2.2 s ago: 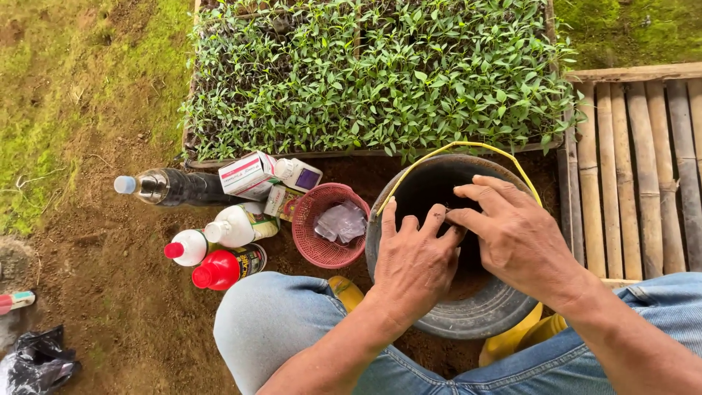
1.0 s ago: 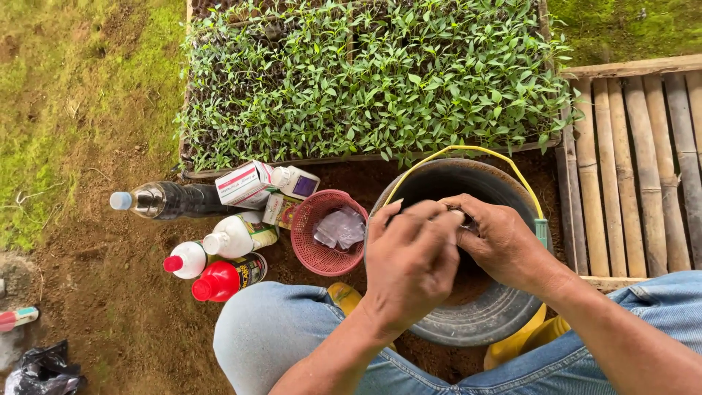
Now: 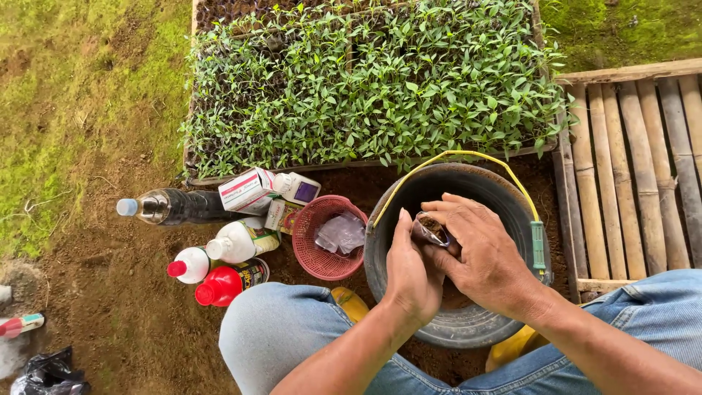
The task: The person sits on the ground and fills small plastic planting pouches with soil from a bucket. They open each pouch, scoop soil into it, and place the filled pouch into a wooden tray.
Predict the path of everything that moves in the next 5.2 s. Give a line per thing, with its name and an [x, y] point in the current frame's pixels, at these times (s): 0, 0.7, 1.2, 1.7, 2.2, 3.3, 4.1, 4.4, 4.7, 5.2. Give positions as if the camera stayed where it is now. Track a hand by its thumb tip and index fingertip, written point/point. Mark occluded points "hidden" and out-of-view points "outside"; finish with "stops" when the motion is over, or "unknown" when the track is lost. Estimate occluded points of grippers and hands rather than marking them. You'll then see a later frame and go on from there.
small clear plastic planting pouch: [432, 232] [430, 233] [428, 234] [428, 233] [428, 229] [429, 227] [420, 219] stops
left hand: [404, 213]/[438, 218] [407, 208]/[437, 227] [408, 208]/[436, 211] [413, 206]/[442, 209] [412, 204]/[428, 218] [409, 200]/[433, 221] [399, 196]/[428, 210] [402, 194]/[431, 212] [408, 194]/[439, 217] [408, 195]/[436, 214]
right hand: [427, 251]/[421, 216] [434, 249]/[431, 210] [432, 246]/[421, 217] [434, 247]/[423, 219] [435, 247]/[428, 223] [462, 226]/[456, 200] [406, 279]/[418, 285] [402, 281]/[416, 292] [406, 271]/[420, 286] [436, 243]/[449, 267]

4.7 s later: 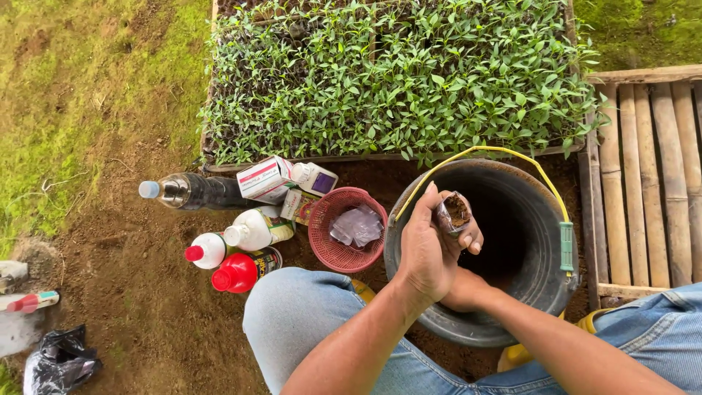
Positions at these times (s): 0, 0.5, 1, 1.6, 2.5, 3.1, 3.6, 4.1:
small clear plastic planting pouch: [453, 214] [451, 213] [456, 239] [484, 255] [479, 247] [480, 245] [475, 236] [442, 222]
left hand: [435, 186]/[466, 211] [434, 187]/[463, 208] [445, 211]/[463, 239] [472, 221]/[492, 244] [466, 212]/[484, 234] [466, 212]/[480, 230] [461, 210]/[478, 210] [426, 190]/[444, 207]
right hand: [423, 265]/[436, 281] [455, 238]/[467, 263] [542, 177]/[542, 202] [551, 173]/[551, 220] [539, 177]/[536, 226] [540, 190]/[528, 236] [532, 215]/[486, 202] [474, 236]/[453, 202]

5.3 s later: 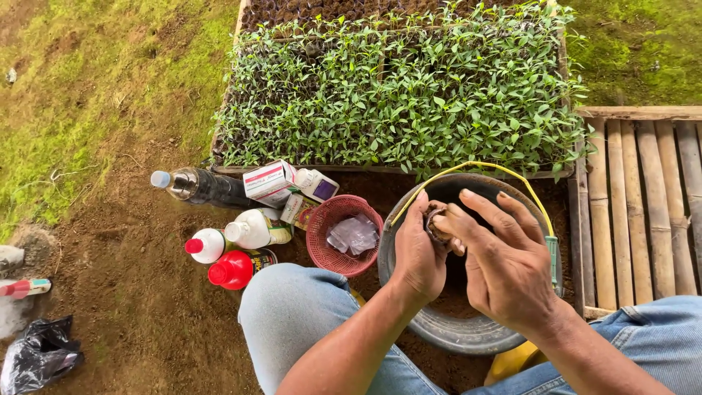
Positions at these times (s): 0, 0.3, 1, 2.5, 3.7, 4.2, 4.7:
small clear plastic planting pouch: [437, 226] [434, 225] [435, 226] [445, 230] [447, 227] [462, 234] [462, 242]
left hand: [424, 193]/[440, 214] [421, 195]/[431, 214] [424, 195]/[442, 216] [420, 206]/[467, 226] [415, 200]/[470, 211] [418, 207]/[469, 189] [424, 211]/[485, 201]
right hand: [472, 238]/[444, 214] [472, 240]/[439, 217] [472, 236]/[445, 207] [502, 245]/[492, 185] [493, 239]/[496, 178] [457, 255]/[458, 198] [462, 259]/[458, 222]

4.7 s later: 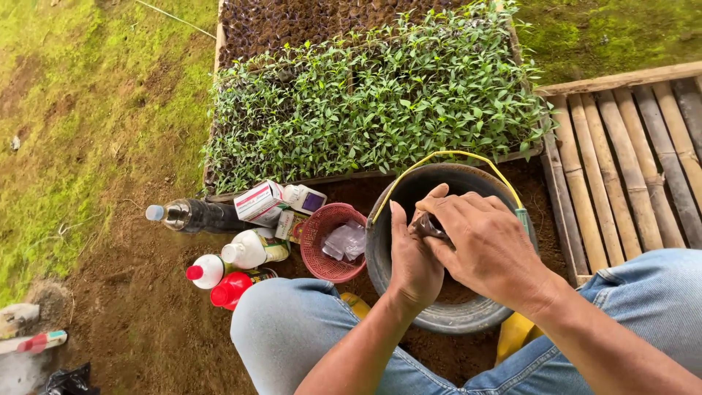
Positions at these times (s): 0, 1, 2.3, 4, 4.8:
small clear plastic planting pouch: [430, 226] outside outside hidden hidden
left hand: [392, 203]/[448, 186] [436, 263]/[428, 258] [438, 275]/[429, 268] [409, 221]/[399, 193] [331, 224]/[338, 229]
right hand: [432, 242]/[422, 207] outside outside [682, 166]/[669, 121] [448, 257]/[435, 233]

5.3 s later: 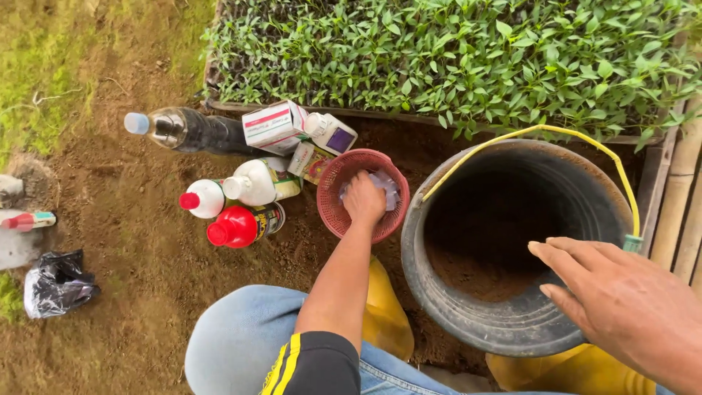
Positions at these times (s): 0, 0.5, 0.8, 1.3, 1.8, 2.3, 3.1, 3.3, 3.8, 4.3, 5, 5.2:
small clear plastic planting pouch: hidden hidden hidden hidden hidden hidden [375, 185] [436, 212] [504, 249] [503, 260] stops
left hand: [380, 189]/[366, 181] [373, 187]/[371, 195] [363, 190]/[357, 191] [352, 191]/[350, 191] [338, 205]/[345, 200] [391, 219]/[379, 220] [373, 176]/[372, 185] [427, 200]/[430, 207] [503, 230]/[498, 222] [504, 226]/[497, 249] [506, 232]/[507, 245] [508, 236]/[503, 251]
right hand: [546, 295]/[534, 244] [546, 296]/[534, 247] [535, 288]/[523, 242] [533, 289]/[521, 243] [527, 282]/[521, 241] [528, 282]/[521, 241] [523, 263]/[530, 251] [528, 250]/[513, 225] [515, 229]/[503, 230] [514, 225]/[489, 245] [517, 230]/[503, 240] [515, 233]/[499, 244]

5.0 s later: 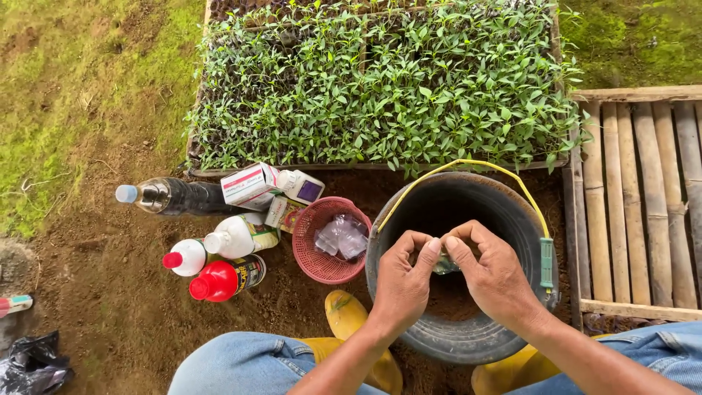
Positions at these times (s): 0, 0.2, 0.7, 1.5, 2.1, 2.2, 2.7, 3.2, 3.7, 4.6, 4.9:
small clear plastic planting pouch: [444, 262] [446, 267] [448, 268] [449, 265] [443, 259] [447, 259] [453, 260] [455, 261] [439, 227] [443, 224] [445, 224]
left hand: [438, 241]/[442, 252] [441, 244]/[441, 259] [444, 245]/[446, 253] [437, 242]/[438, 257] [429, 237]/[429, 254] [433, 239]/[436, 254] [442, 245]/[441, 255] [442, 244]/[438, 256] [419, 226]/[436, 214] [417, 224]/[438, 215] [415, 218]/[444, 215]
right hand: [449, 239]/[442, 250] [448, 242]/[440, 255] [449, 238]/[472, 270] [447, 241]/[448, 268] [442, 242]/[443, 268] [443, 242]/[445, 269] [446, 240]/[449, 265] [445, 236]/[448, 264] [478, 220]/[456, 230] [462, 231]/[457, 233] [461, 229]/[457, 233]

